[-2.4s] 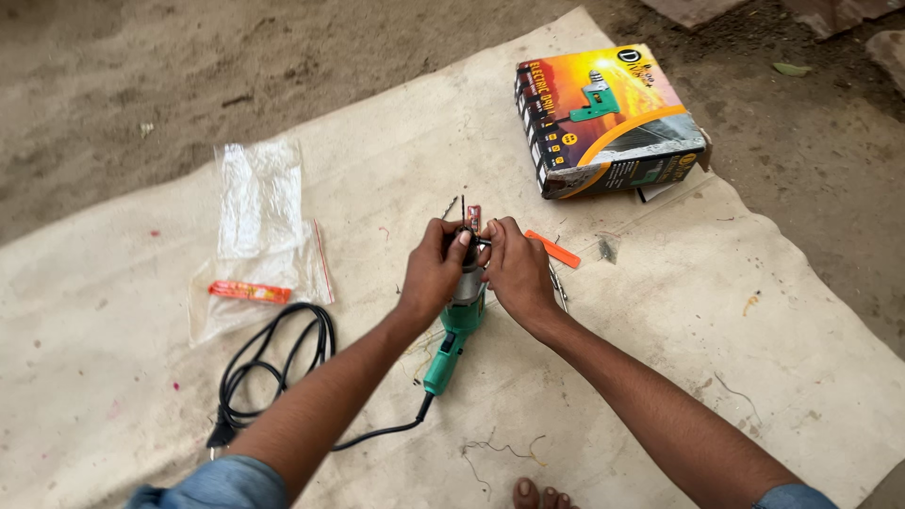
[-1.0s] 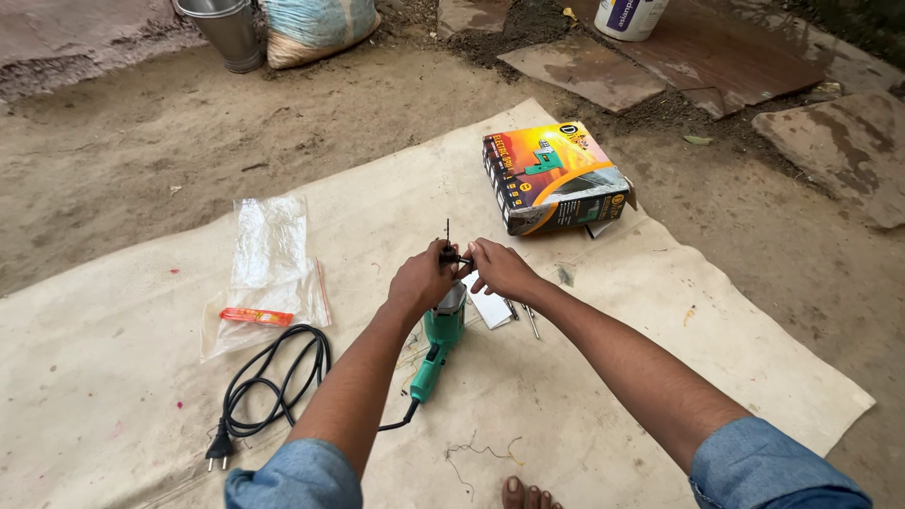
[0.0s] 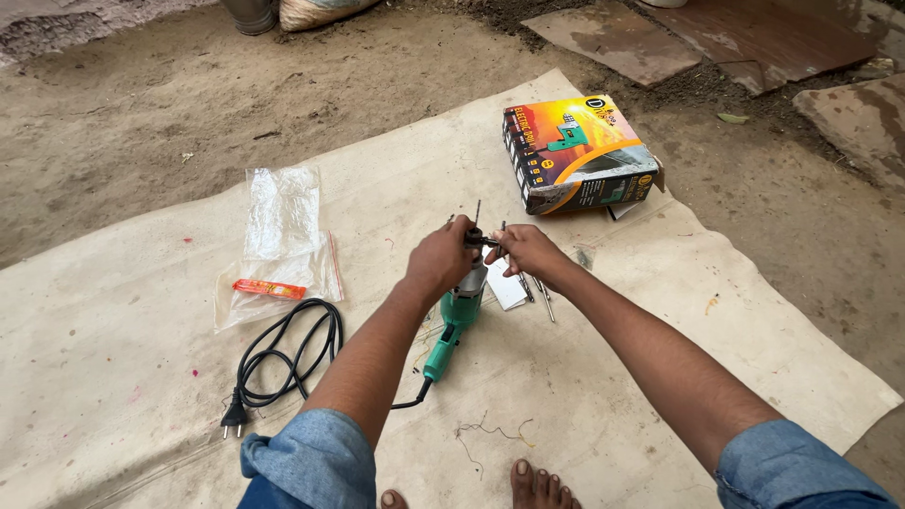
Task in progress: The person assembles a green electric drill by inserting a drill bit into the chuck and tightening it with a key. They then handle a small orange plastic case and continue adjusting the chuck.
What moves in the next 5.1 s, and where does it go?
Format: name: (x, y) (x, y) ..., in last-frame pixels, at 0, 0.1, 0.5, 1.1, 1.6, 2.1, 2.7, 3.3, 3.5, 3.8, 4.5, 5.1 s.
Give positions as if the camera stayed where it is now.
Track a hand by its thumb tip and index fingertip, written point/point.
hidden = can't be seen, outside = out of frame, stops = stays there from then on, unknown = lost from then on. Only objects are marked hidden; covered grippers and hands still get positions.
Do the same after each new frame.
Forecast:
right hand: (495, 231)/(495, 249) (499, 231)/(496, 249) (499, 238)/(493, 257) (505, 242)/(497, 245) (501, 236)/(496, 233) (491, 245)/(492, 246) (497, 245)/(498, 248) (502, 250)/(498, 250) (497, 253)/(495, 254) (499, 255)/(500, 255) (492, 257)/(495, 260) (484, 260)/(492, 239)

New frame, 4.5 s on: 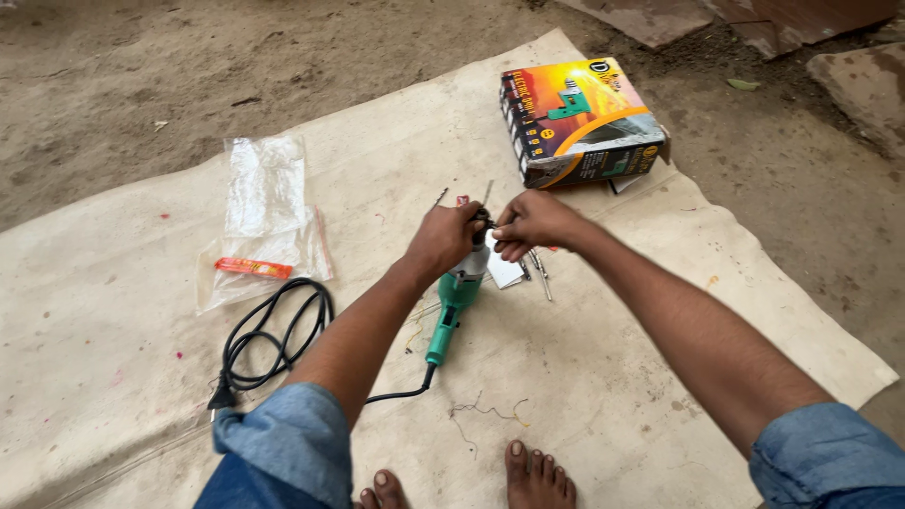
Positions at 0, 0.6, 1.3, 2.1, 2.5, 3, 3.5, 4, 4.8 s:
thin dark drill bit: (488, 192) (470, 185) (462, 182) (466, 187) (469, 198) (507, 179) hidden hidden hidden
left hand: (483, 221)/(480, 216) (467, 218)/(463, 199) (465, 217)/(459, 199) (466, 219)/(462, 202) (476, 223)/(470, 208) (473, 222)/(466, 200) (469, 220)/(464, 199) (468, 216)/(469, 204) (475, 210)/(472, 205)
right hand: (490, 233)/(493, 237) (482, 236)/(490, 214) (487, 231)/(480, 206) (478, 226)/(494, 220) (473, 203)/(473, 196) (508, 157)/(511, 161) (503, 231)/(500, 218) (493, 213)/(491, 236) (497, 213)/(491, 240)

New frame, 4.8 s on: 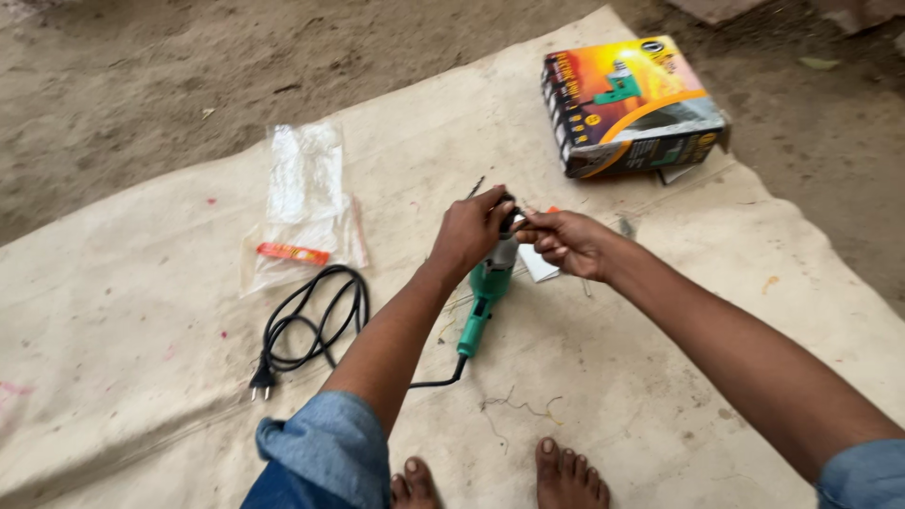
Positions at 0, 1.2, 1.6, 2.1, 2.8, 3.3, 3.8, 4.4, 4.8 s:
right hand: (533, 206)/(525, 234) (527, 219)/(534, 190) (527, 203)/(521, 235) (523, 228)/(526, 214) (528, 223)/(531, 199) (519, 215)/(535, 226) (517, 200)/(510, 231) (519, 220)/(528, 195) (517, 200)/(506, 232)

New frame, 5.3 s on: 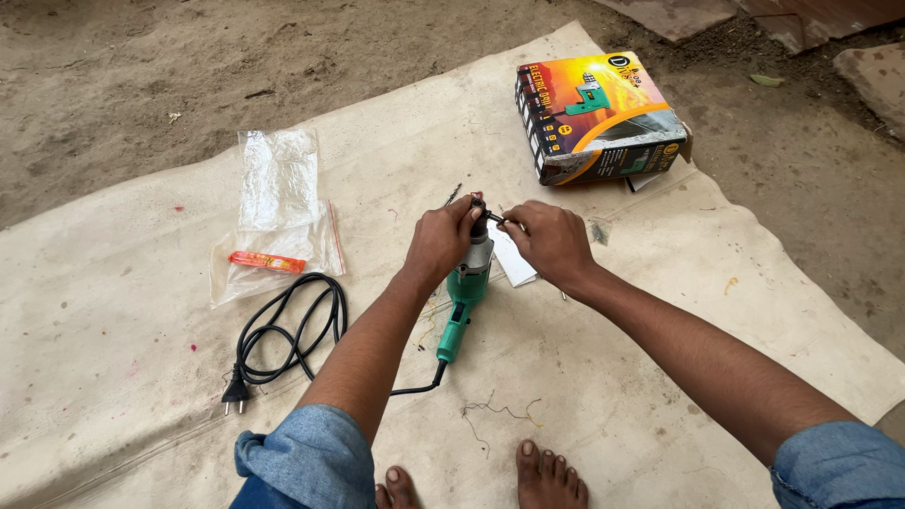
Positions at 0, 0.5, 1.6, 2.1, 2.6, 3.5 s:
black T-shaped chuck key: (501, 221) (496, 217) (501, 215) (496, 213) (488, 214) (484, 211)
left hand: (478, 210)/(477, 201) (478, 207)/(478, 195) (478, 205)/(476, 195) (472, 204)/(470, 195) (473, 204)/(469, 193) (459, 201)/(459, 197)
right hand: (506, 228)/(509, 221) (499, 219)/(507, 215) (506, 213)/(488, 232) (498, 228)/(519, 209) (492, 213)/(498, 247) (487, 203)/(481, 238)

